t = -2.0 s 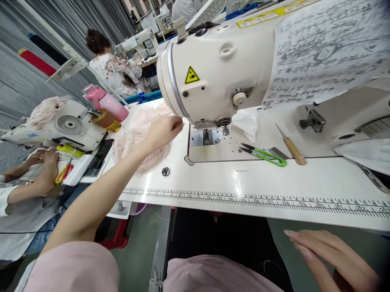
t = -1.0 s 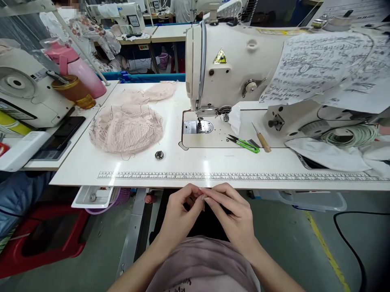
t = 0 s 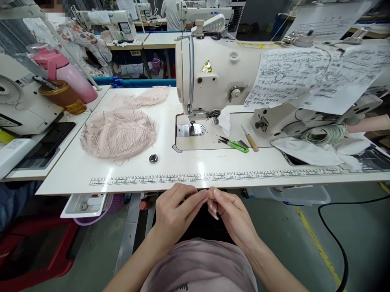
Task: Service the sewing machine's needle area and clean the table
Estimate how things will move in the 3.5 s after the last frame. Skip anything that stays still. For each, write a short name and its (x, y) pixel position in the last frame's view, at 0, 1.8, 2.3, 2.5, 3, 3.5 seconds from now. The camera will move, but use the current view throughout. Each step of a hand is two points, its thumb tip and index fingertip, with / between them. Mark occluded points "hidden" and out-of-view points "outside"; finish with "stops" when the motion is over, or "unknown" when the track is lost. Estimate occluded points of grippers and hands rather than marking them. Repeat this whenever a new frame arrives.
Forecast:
right hand: (215, 190)/(208, 209) (261, 182)/(257, 183) unknown

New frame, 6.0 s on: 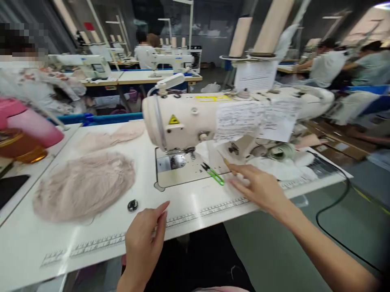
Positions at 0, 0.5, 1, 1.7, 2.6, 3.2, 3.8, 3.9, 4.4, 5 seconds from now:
green thread snips: (214, 174) (197, 172) (170, 171) hidden (169, 163) hidden hidden hidden (215, 159) (222, 162)
left hand: (163, 217)/(168, 206) (145, 213)/(148, 202) (145, 215)/(146, 203) (142, 216)/(142, 204) (137, 218)/(137, 205) (136, 217)/(137, 204) (138, 217)/(138, 204) (139, 217)/(138, 203) (144, 213)/(141, 202) (147, 212)/(148, 202)
right hand: (235, 176)/(231, 166) (205, 173)/(194, 166) (168, 172)/(168, 166) (165, 165)/(168, 166) (161, 167)/(162, 165) (170, 167)/(168, 167) (168, 169)/(169, 167) (173, 171)/(175, 167) (212, 160)/(214, 155) (232, 166)/(232, 161)

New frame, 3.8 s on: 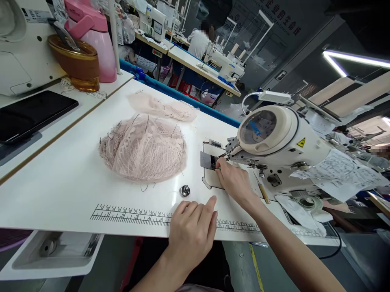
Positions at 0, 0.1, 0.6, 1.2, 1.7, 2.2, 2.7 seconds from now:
green thread snips: hidden hidden (258, 180) (259, 185) (261, 187) stops
wooden-handled awl: (263, 191) (263, 191) hidden hidden hidden (291, 217) (217, 210)
left hand: (214, 211)/(218, 198) (213, 210)/(217, 197) (212, 207)/(219, 196) (210, 207)/(223, 200) (212, 207)/(222, 201) (216, 212)/(225, 204) (212, 210)/(215, 205)
right hand: (222, 170)/(221, 168) (227, 174)/(227, 171) (261, 181)/(260, 177) (276, 195)/(273, 190) (281, 199)/(272, 191) (297, 227)/(291, 221) (232, 201)/(227, 195)

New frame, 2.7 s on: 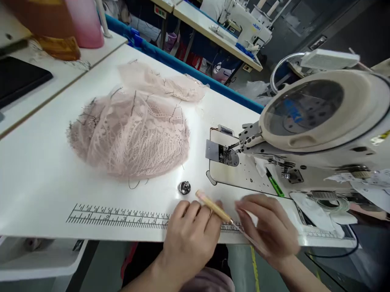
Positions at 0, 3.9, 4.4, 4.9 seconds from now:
wooden-handled awl: (221, 213) (310, 255) (311, 260) (338, 249)
left hand: (214, 215)/(218, 209) (225, 155)/(222, 155) (224, 151)/(221, 157) (250, 193)/(245, 196)
right hand: (241, 208)/(235, 202) (289, 239)/(284, 235) (308, 251)/(290, 243) (311, 233)/(323, 237)

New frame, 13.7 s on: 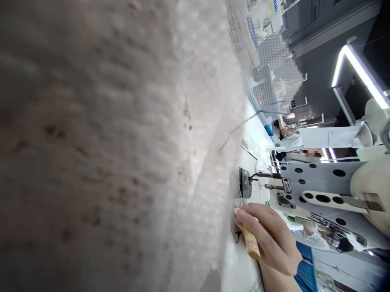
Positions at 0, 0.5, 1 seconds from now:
wooden-handled awl: hidden (313, 269) (336, 285)

